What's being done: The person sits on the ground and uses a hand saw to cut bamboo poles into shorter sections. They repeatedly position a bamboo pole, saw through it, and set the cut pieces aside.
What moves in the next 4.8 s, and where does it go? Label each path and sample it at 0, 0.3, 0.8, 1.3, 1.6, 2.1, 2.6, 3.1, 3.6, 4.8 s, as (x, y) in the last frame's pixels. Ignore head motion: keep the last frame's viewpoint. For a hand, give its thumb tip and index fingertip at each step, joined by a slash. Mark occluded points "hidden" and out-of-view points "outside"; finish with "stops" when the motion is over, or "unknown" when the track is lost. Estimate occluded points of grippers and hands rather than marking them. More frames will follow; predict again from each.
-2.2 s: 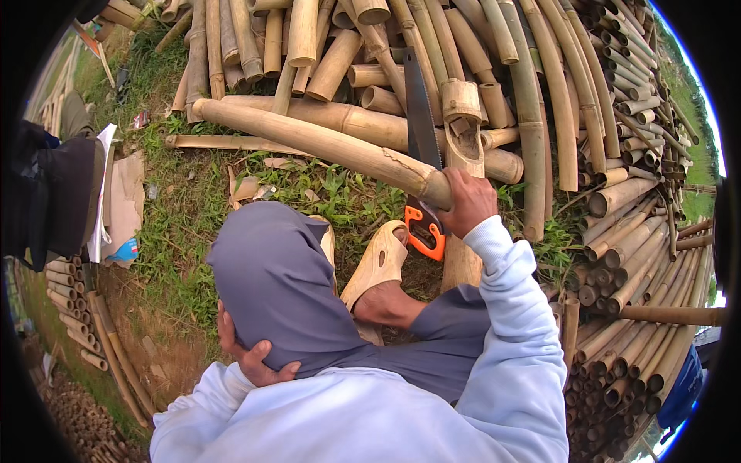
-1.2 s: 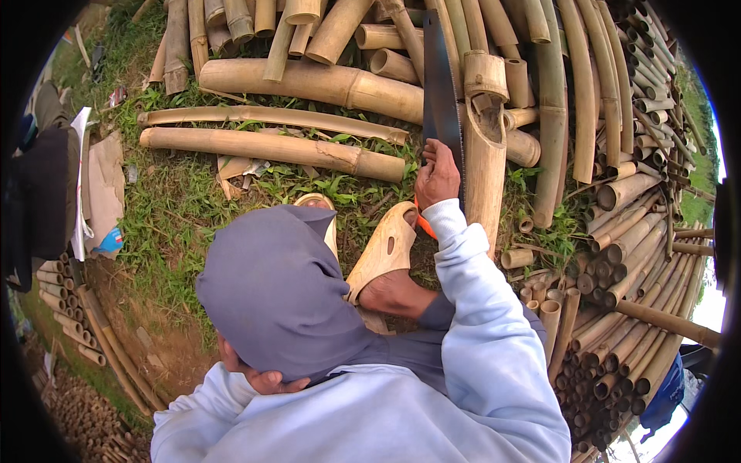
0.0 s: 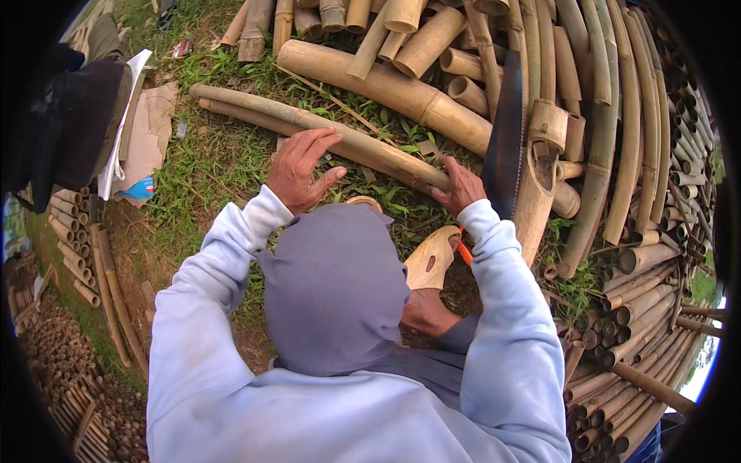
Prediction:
short tan bamboo section: (289, 131) (289, 131) (289, 131) (289, 131) (316, 129) (349, 146) (585, 370) (523, 403) (517, 407) (496, 407)
split bamboo measuring strip: (324, 128) (344, 134) (344, 132) (333, 125) (332, 106) (360, 104) stops
left hand: (343, 173)/(339, 134) (386, 164)/(385, 142) (386, 160)/(381, 138) (396, 165)/(390, 144) (397, 135)/(391, 113) (319, 140)/(306, 100) (325, 78)/(317, 41) (335, 2)/outside (309, 30)/(348, 26) (312, 192)/(345, 157)
right hand: (438, 187)/(442, 167) (451, 190)/(461, 167) (513, 237)/(520, 226) (435, 196)/(438, 183) (417, 189)/(423, 165) (424, 206)/(437, 177) (535, 440)/(562, 439) (488, 459)/(516, 462) (515, 378)/(543, 373) (486, 399)/(513, 390)

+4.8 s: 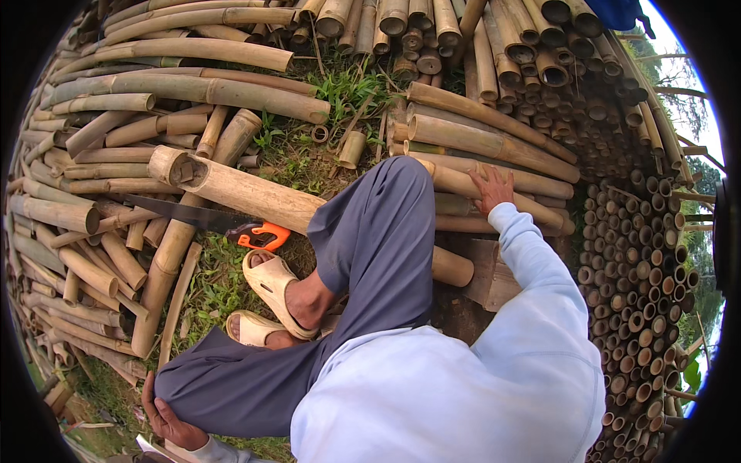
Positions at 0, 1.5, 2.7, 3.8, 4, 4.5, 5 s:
long tan bamboo pole: hidden (165, 78) (164, 75) (171, 69) (180, 59) (184, 74) (191, 71)
left hand: (152, 399)/(149, 374) (159, 397)/(161, 383) (164, 403)/(162, 386) (161, 399)/(159, 382) stops
right hand: (478, 202)/(470, 168) (280, 92)/(306, 80) (317, 108)/(329, 88) (318, 131)/(325, 102) (327, 119)/(335, 88) (320, 132)/(314, 123) (325, 119)/(325, 117)

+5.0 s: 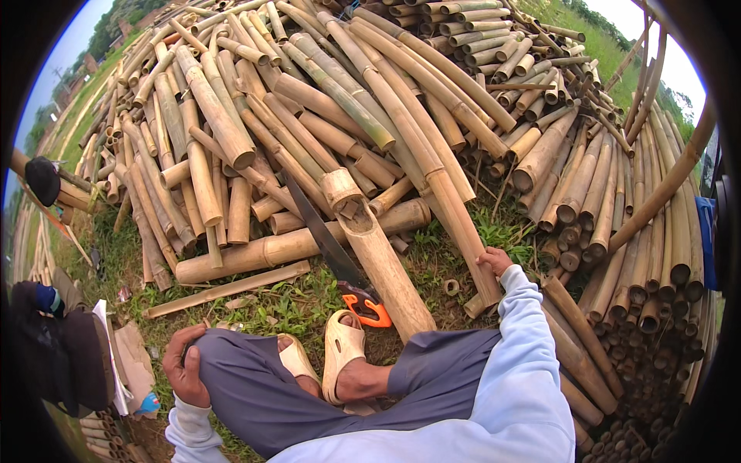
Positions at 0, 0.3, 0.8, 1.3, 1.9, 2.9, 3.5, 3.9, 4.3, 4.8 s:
long tan bamboo pole: (410, 133) (409, 130) (398, 113) (385, 91) (247, 148) (327, 289) (331, 310) (329, 304) (328, 315) (301, 313)
left hand: (194, 347)/(201, 334) (193, 347)/(201, 334) (193, 351)/(200, 339) (196, 355)/(203, 340) (150, 238)/(165, 234) (233, 318)/(235, 328) (260, 292)/(253, 278) (269, 285)/(266, 279) (274, 284)/(274, 281) (284, 297)/(266, 283)
right hand: (476, 259)/(475, 255) (467, 222)/(486, 210) (424, 180)/(448, 163) (460, 194)/(474, 180) (453, 232)/(456, 203) (457, 269)/(437, 219) (418, 295)/(403, 268) (424, 287)/(408, 252) (420, 302)/(400, 265) (327, 292)/(300, 261)

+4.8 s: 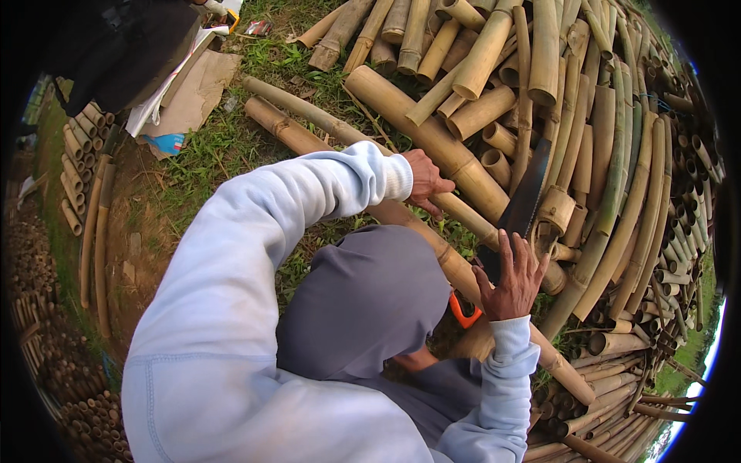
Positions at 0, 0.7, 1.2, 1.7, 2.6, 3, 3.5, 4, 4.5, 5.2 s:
split bamboo measuring strip: (376, 150) (367, 169) (364, 182) (367, 181) (420, 115) (430, 101) (406, 147) (405, 156) (413, 169) (416, 167)
long tan bamboo pole: (446, 257) (458, 270) (469, 285) (474, 286) (563, 256) (595, 218) (541, 251) (527, 257) stops
hand saw with orange handle: (518, 218) (518, 218) (518, 218) (518, 218) (509, 263) (543, 455) outside (556, 326) (557, 319) (559, 299)
left hand: (439, 218)/(434, 186) (427, 243)/(431, 207) (414, 250)/(416, 209) (392, 238)/(412, 213) (459, 188)/(483, 156) (482, 177)/(502, 137) (454, 208)/(472, 181) (447, 211)/(463, 187) (452, 221)/(469, 199) (455, 220)/(469, 198)
right hand: (482, 270)/(506, 234) (465, 268)/(474, 240) (455, 272)/(468, 254) (459, 329)/(466, 324) (451, 296)/(455, 294) (469, 442)/(477, 444) outside (466, 361)/(476, 357) (471, 352)/(472, 356) (483, 328)/(481, 334)

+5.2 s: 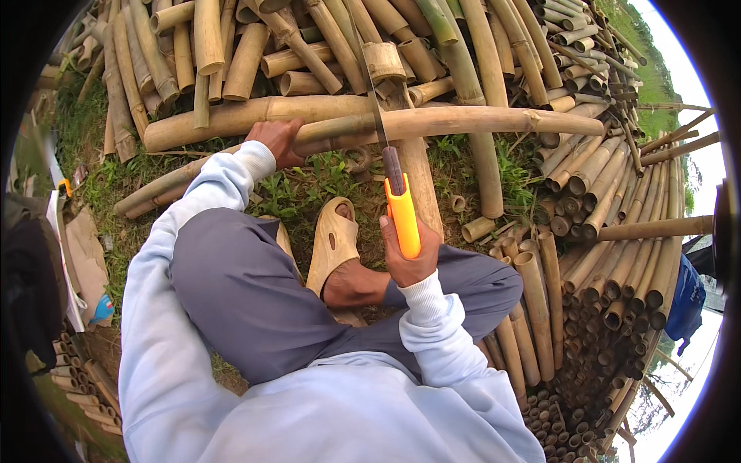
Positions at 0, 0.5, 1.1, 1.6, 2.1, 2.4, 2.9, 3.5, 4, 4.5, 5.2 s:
split bamboo measuring strip: (241, 153) (235, 161) (229, 154) (229, 154) (229, 154) (229, 154) (229, 154) (229, 154) (229, 154) (231, 157) (221, 213)
hand saw with orange handle: (386, 141) (375, 147) (387, 166) (404, 161) (385, 152) (379, 158) (368, 137) (385, 143) (400, 156) (376, 145) (376, 144)
left hand: (298, 159)/(294, 133) (297, 164)/(291, 136) (232, 252)/(248, 225) unknown
right hand: (385, 223)/(392, 228) (384, 221)/(391, 226) (375, 216)/(385, 225) (390, 211)/(394, 210) (370, 213)/(376, 210) (365, 213)/(371, 212) (378, 235)/(382, 232) (373, 216)/(376, 215) (374, 217)/(376, 214) (385, 224)/(391, 223) (389, 224)/(393, 218)

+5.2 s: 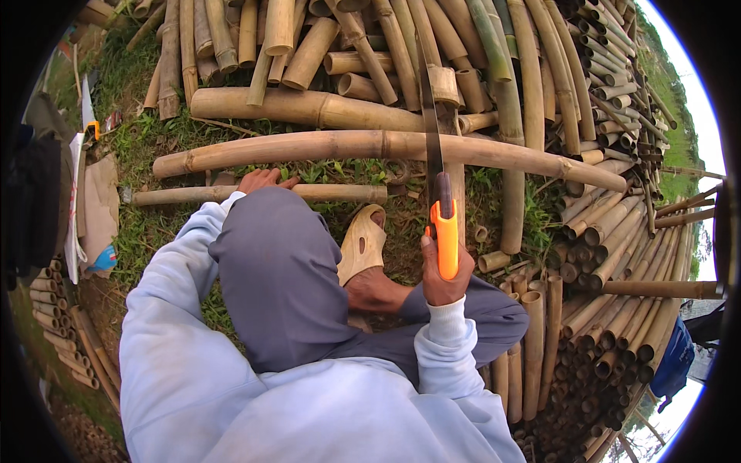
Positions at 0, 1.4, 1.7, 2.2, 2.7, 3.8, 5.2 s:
long tan bamboo pole: (417, 146) (419, 144) (427, 139) (421, 125) (413, 116) stops
hand saw with orange handle: (435, 162) (429, 247) (437, 152) (436, 142) (430, 177) (432, 182) (429, 206)
left hand: (286, 206)/(299, 175) (303, 159)/(299, 135) (306, 155)/(302, 131) (309, 150)/(303, 124) (304, 136)/(304, 110) (302, 132)/(307, 108) (299, 130)/(303, 104)
right hand: (425, 239)/(429, 234) (418, 321)/(424, 310) (425, 245)/(429, 251) (427, 223)/(431, 232) (420, 254)/(426, 253) (428, 255)/(431, 255) (427, 282)/(432, 274)

